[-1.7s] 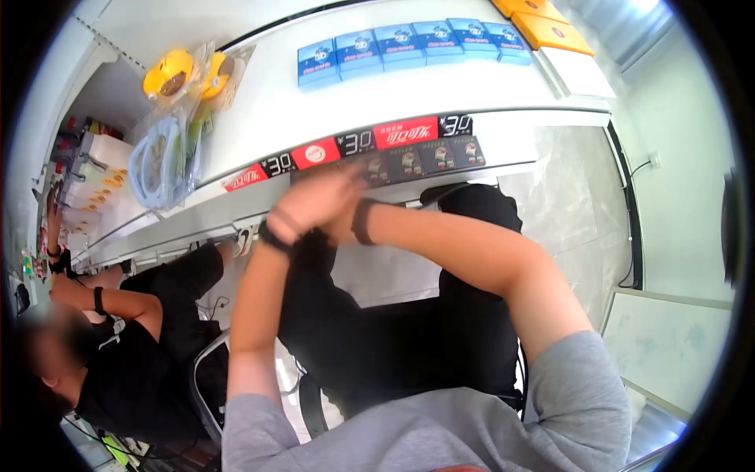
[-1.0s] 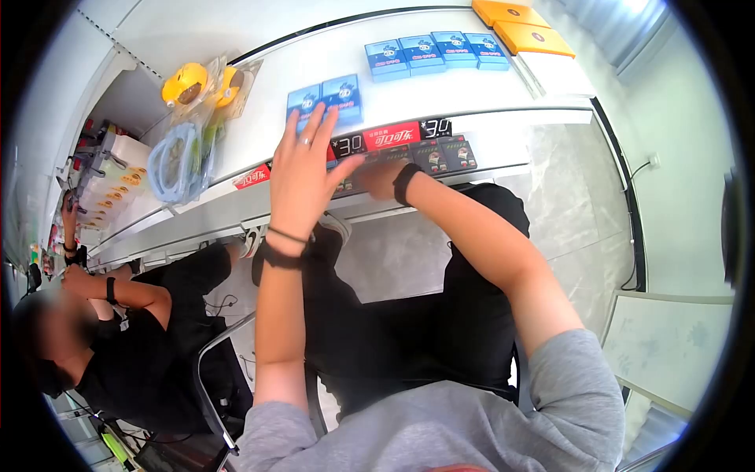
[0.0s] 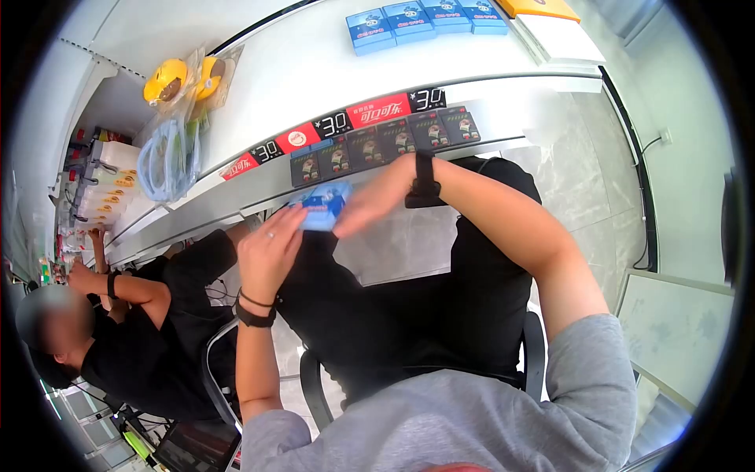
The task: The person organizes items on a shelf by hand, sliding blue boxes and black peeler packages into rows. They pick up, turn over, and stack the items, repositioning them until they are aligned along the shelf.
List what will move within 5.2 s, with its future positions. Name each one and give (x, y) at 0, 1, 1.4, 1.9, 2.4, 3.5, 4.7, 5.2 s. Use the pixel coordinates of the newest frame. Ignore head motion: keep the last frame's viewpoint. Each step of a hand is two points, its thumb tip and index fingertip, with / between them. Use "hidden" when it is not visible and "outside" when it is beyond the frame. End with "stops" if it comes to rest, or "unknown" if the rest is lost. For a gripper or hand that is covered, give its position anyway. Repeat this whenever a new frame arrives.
left hand: (297, 228)/(304, 213) (330, 132)/(322, 130) (335, 143)/(328, 133) (341, 150)/(335, 140) (342, 152)/(332, 137) (337, 164)/(329, 139) (313, 144)/(302, 140) (314, 145)/(301, 139)
right hand: (344, 235)/(343, 228) (370, 125)/(372, 112) (374, 130)/(377, 115) (372, 130)/(376, 114) (374, 133)/(377, 116) (373, 132)/(377, 113) (390, 158)/(384, 130) (387, 156)/(391, 137)

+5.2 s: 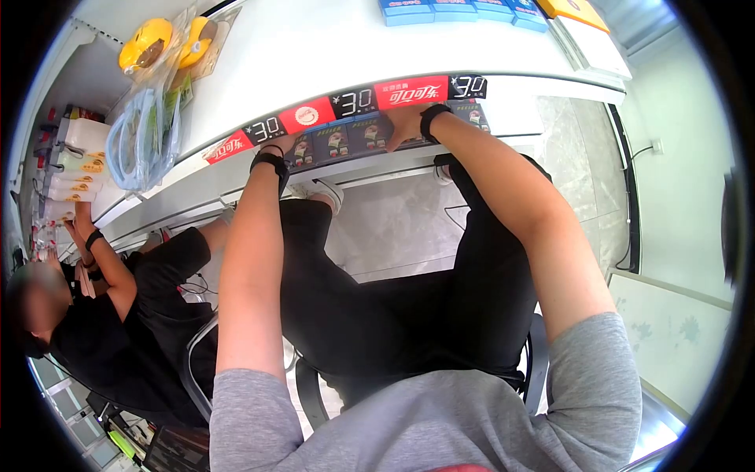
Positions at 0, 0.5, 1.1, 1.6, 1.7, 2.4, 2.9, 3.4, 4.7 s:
small blue box: (407, 11) (407, 11) (407, 11) (407, 11) (407, 11) (410, 78) (415, 167) hidden hidden
left hand: (306, 125)/(291, 119) (314, 122)/(296, 117) (353, 161)/(338, 114) (356, 158)/(339, 121) (368, 136)/(358, 118) (359, 118)/(350, 104) (367, 158)/(355, 110) (363, 156)/(354, 109) (389, 145)/(392, 116)
right hand: (390, 142)/(394, 122) (393, 146)/(392, 119) (378, 147)/(374, 118) (334, 251)/(317, 238) (352, 137)/(317, 126) (403, 108)/(390, 82) (408, 150)/(405, 142) (403, 85)/(404, 84) (401, 111)/(392, 102)

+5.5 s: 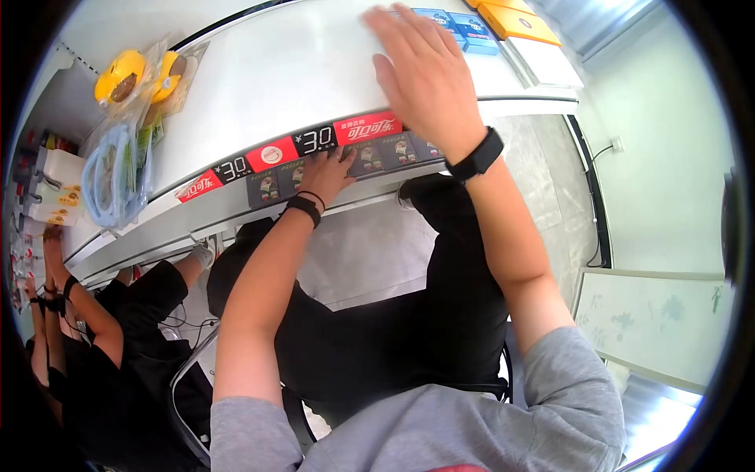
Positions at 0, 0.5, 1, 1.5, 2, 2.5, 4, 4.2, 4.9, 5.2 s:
small blue box: (403, 28) (400, 64) (328, 223) hidden hidden hidden hidden hidden hidden hidden
small blue box: (442, 26) (442, 26) (442, 26) (442, 26) (442, 26) (442, 26) (437, 168) hidden hidden hidden
right hand: (382, 54)/(375, 19) (389, 103)/(402, 57) (338, 220)/(324, 207) (384, 124)/(386, 120) (387, 132)/(383, 127) (394, 140)/(366, 127) (452, 167)/(450, 149) (434, 125)/(438, 126) (408, 137)/(399, 128) (414, 140)/(403, 131)

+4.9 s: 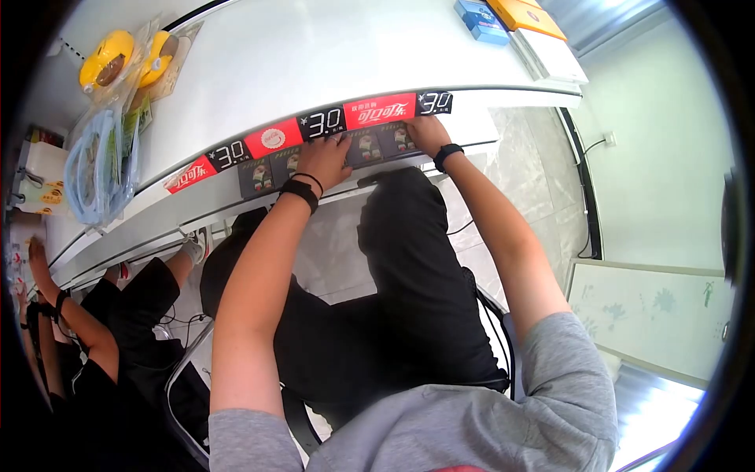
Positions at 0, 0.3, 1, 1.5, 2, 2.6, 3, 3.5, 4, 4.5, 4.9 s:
small blue box: (481, 21) (481, 21) (478, 47) (484, 160) (461, 140) (438, 121) (424, 111) stops
right hand: (407, 125)/(397, 116) (414, 128)/(404, 118) (492, 85)/(484, 51) (492, 167)/(496, 159) (432, 114)/(432, 110) (437, 127)/(424, 109) (512, 218)/(504, 199) (481, 267)/(472, 251) (494, 276)/(497, 263) (494, 301)/(494, 321) (498, 269)/(492, 286)

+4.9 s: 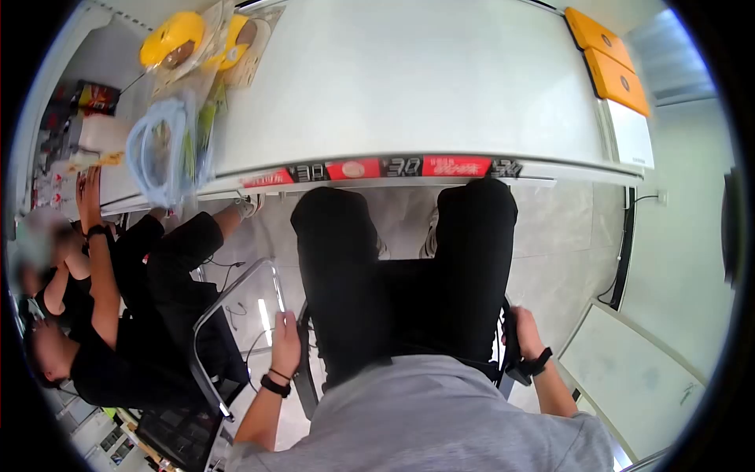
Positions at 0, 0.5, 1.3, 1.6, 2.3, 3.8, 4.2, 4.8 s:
black peeler package: (322, 164) (322, 164) (322, 164) (322, 164) (320, 157) (281, 111) (280, 115) (283, 110)
black peeler package: (355, 159) (355, 159) (355, 159) (355, 159) (353, 158) (347, 118) (345, 112) (348, 110)
left hand: (289, 310)/(292, 317) (296, 303)/(297, 304) (295, 239)/(285, 231) (323, 188)/(304, 171) (329, 167)/(329, 144) (311, 144)/(300, 110) (318, 147)/(296, 109) (332, 123)/(332, 86)
right hand: (515, 302)/(505, 315) (508, 294)/(501, 311) (494, 264)/(500, 259) (387, 197)/(383, 180) (359, 166)/(356, 155) (366, 158)/(348, 130) (391, 190)/(382, 167) (399, 167)/(390, 147)

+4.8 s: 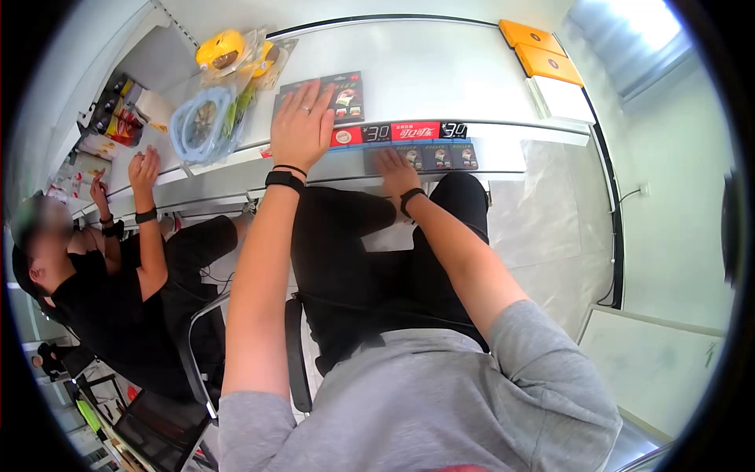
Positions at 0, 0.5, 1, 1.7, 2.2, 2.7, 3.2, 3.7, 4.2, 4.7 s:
black peeler package: (377, 160) (385, 184) (386, 94) stops
black peeler package: (408, 158) (408, 158) (408, 158) (408, 158) (408, 158) (408, 161) (392, 178) (451, 86) (430, 95) (431, 95)
right hand: (385, 170)/(377, 152) (398, 192)/(392, 175) (395, 115)/(386, 96) (403, 192)/(391, 179) (404, 177)/(397, 147) (404, 178)/(398, 152) (391, 186)/(387, 172) (458, 104)/(457, 79) (434, 109)/(431, 98) (436, 111)/(431, 97)

